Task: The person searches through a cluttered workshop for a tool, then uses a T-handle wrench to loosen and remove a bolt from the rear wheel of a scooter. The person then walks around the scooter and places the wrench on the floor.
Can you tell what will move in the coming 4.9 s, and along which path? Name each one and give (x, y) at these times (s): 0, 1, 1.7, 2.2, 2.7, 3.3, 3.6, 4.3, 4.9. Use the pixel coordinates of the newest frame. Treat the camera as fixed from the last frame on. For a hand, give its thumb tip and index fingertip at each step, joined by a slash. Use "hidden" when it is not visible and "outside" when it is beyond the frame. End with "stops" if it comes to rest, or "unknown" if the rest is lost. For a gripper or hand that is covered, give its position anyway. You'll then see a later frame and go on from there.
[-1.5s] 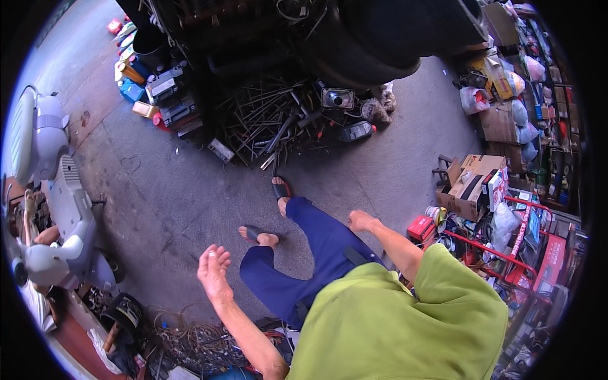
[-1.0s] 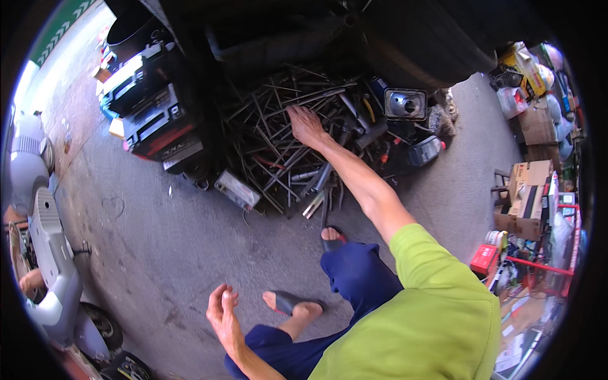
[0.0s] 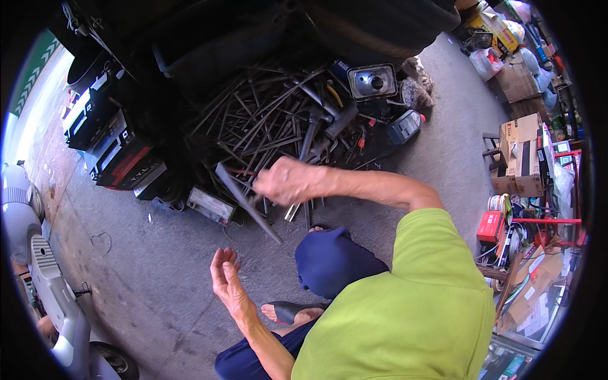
steel T-handle socket wrench: (258, 197) (248, 256) (234, 287) (290, 350) hidden (66, 208) (61, 144) (36, 75) (44, 51)
left hand: (230, 261)/(225, 251) (244, 291)/(247, 287) (253, 300)/(256, 296) (268, 343)/(287, 335) unknown
right hand: (272, 192)/(269, 184) (288, 175)/(286, 170) (306, 272)/(307, 254) (341, 296)/(325, 278) unknown

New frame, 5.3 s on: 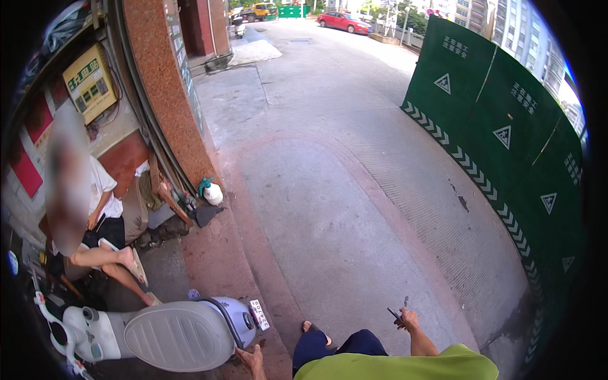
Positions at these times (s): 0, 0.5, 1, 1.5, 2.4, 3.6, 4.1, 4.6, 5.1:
steel T-handle socket wrench: (400, 313) (320, 295) (291, 338) (270, 337) (254, 311) (252, 319) stops
left hand: (255, 349)/(231, 351) (310, 369)/(313, 369) (314, 344)/(316, 340) (289, 337)/(288, 334) (282, 311)/(281, 310) (277, 319)/(275, 313) (275, 313)/(275, 308) (277, 315)/(278, 312) (277, 319)/(276, 314)
right hand: (395, 314)/(393, 321) (330, 296)/(334, 295) (300, 335)/(303, 336) (284, 329)/(281, 326) (272, 307)/(272, 305) (265, 318)/(265, 317) (259, 320)/(261, 320) stops

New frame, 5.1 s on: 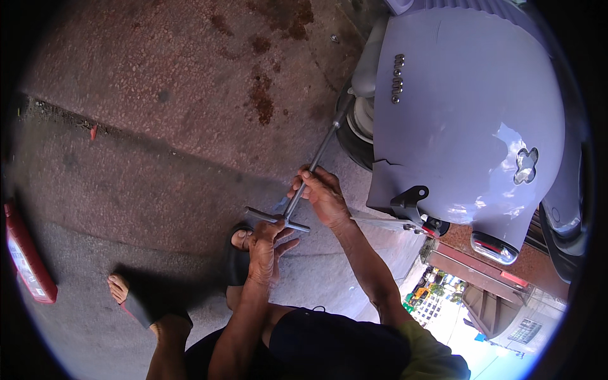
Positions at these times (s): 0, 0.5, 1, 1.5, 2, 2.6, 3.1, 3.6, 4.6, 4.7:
left hand: (271, 218)/(283, 223) (276, 220)/(285, 227) (278, 217)/(288, 226) (282, 222)/(290, 229) (279, 219)/(291, 232) (281, 225)/(296, 239) (272, 217)/(288, 233) (300, 237)/(291, 222) (288, 226)/(280, 224) (289, 226)/(282, 221)
right hand: (307, 174)/(300, 175) (308, 173)/(303, 175) (311, 172)/(305, 174) (319, 167)/(311, 168) (325, 154)/(315, 158) (328, 151)/(315, 155) (325, 150)/(310, 155) (325, 156)/(313, 161) stops

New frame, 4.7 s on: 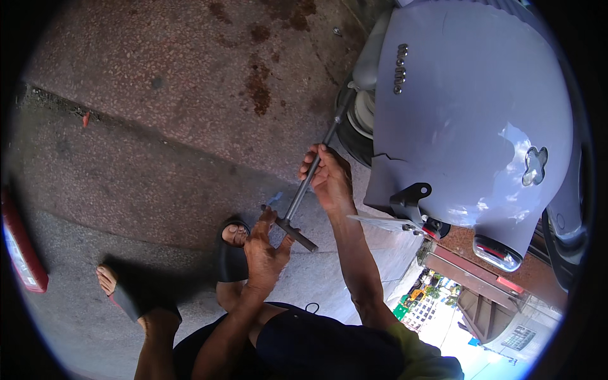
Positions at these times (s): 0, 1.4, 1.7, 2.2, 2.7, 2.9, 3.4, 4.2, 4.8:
left hand: (283, 222)/(276, 217) (270, 218)/(285, 228) (275, 227)/(282, 240) (269, 220)/(280, 238) (276, 231)/(278, 242) (266, 216)/(274, 224) (265, 212)/(276, 223) (270, 224)/(279, 238) (254, 204)/(276, 224)
right hand: (325, 148)/(313, 150) (319, 154)/(305, 162) (323, 150)/(310, 157) (322, 145)/(310, 153) (322, 144)/(310, 154) (321, 142)/(306, 152) (325, 146)/(308, 152) (316, 152)/(299, 161) (315, 148)/(304, 156)

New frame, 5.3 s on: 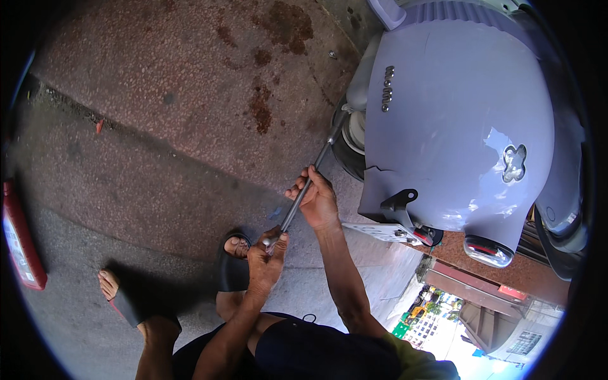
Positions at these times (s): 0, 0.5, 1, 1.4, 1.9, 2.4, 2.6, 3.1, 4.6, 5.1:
left hand: (274, 230)/(284, 236) (266, 224)/(283, 234) (262, 222)/(276, 239) (264, 227)/(271, 239) (269, 230)/(271, 239) (263, 226)/(268, 237) (252, 224)/(273, 244) (257, 224)/(274, 247) (262, 229)/(274, 248) (267, 238)/(275, 253)

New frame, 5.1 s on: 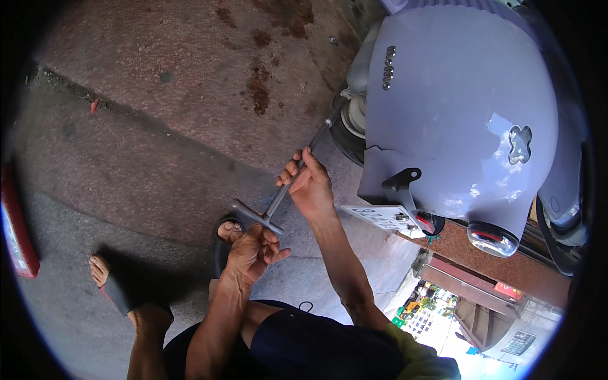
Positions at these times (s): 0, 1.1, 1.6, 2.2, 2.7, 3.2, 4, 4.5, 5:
left hand: (264, 223)/(272, 239) (263, 219)/(267, 233) (265, 221)/(264, 228) (261, 213)/(264, 229) (262, 212)/(265, 223) (267, 220)/(268, 232) (254, 220)/(262, 232) (258, 224)/(264, 235) (261, 226)/(249, 218)
right hand: (311, 150)/(297, 158) (310, 153)/(300, 162) (305, 152)/(295, 159) (304, 157)/(292, 165) (309, 153)/(299, 158) (308, 155)/(302, 159) (299, 155)/(291, 162) (303, 154)/(293, 161) (304, 156)/(294, 163)

